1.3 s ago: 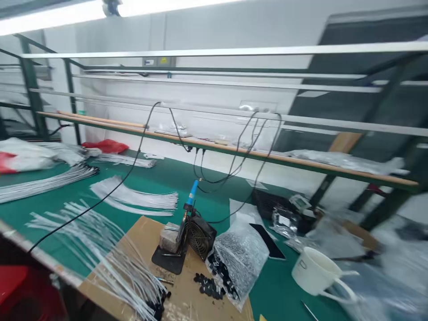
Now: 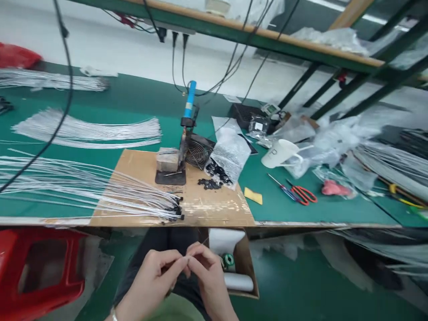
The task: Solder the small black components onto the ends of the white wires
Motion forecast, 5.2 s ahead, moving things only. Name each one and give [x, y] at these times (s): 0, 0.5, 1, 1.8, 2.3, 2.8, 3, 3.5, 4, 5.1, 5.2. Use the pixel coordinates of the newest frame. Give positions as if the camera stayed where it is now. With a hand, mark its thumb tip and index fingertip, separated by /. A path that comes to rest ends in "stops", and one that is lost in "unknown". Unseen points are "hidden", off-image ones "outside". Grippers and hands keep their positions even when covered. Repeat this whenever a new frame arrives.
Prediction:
thin silver solder wire: [188, 259] [207, 177] [193, 170] [190, 168] [192, 166] [200, 169] [201, 170] [201, 171] [203, 170] hidden hidden
short metal rod with green tip: [175, 193] [175, 193] [175, 191] [173, 173] stops
left hand: [190, 258]/[185, 282] [161, 177]/[157, 181] [168, 188]/[168, 192] [166, 174]/[166, 174] [158, 161]/[158, 161] [157, 157]/[155, 157] [158, 157]/[155, 157] stops
right hand: [186, 257]/[187, 263] [212, 174]/[212, 180] [194, 166]/[195, 173] [190, 163]/[192, 170] [187, 160]/[189, 166] [187, 160]/[187, 166] [185, 160]/[188, 165] stops

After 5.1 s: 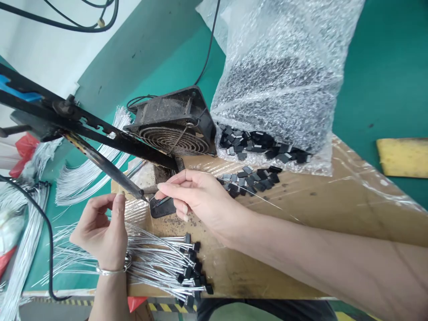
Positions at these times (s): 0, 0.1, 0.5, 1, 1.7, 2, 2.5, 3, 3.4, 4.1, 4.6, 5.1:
thin silver solder wire: hidden hidden [203, 182] [203, 182] [203, 182] [203, 183] [203, 182] [203, 182] [203, 182] [204, 182] [204, 182] [175, 192]
left hand: [123, 194]/[117, 198] [123, 194]/[117, 199] [124, 194]/[118, 199] [124, 194]/[119, 199] [124, 194]/[119, 199] [125, 193]/[119, 199] [124, 194]/[118, 199] [124, 194]/[119, 199] [124, 194]/[119, 199] [124, 194]/[120, 199] [123, 194]/[119, 200] [110, 205]/[106, 211]

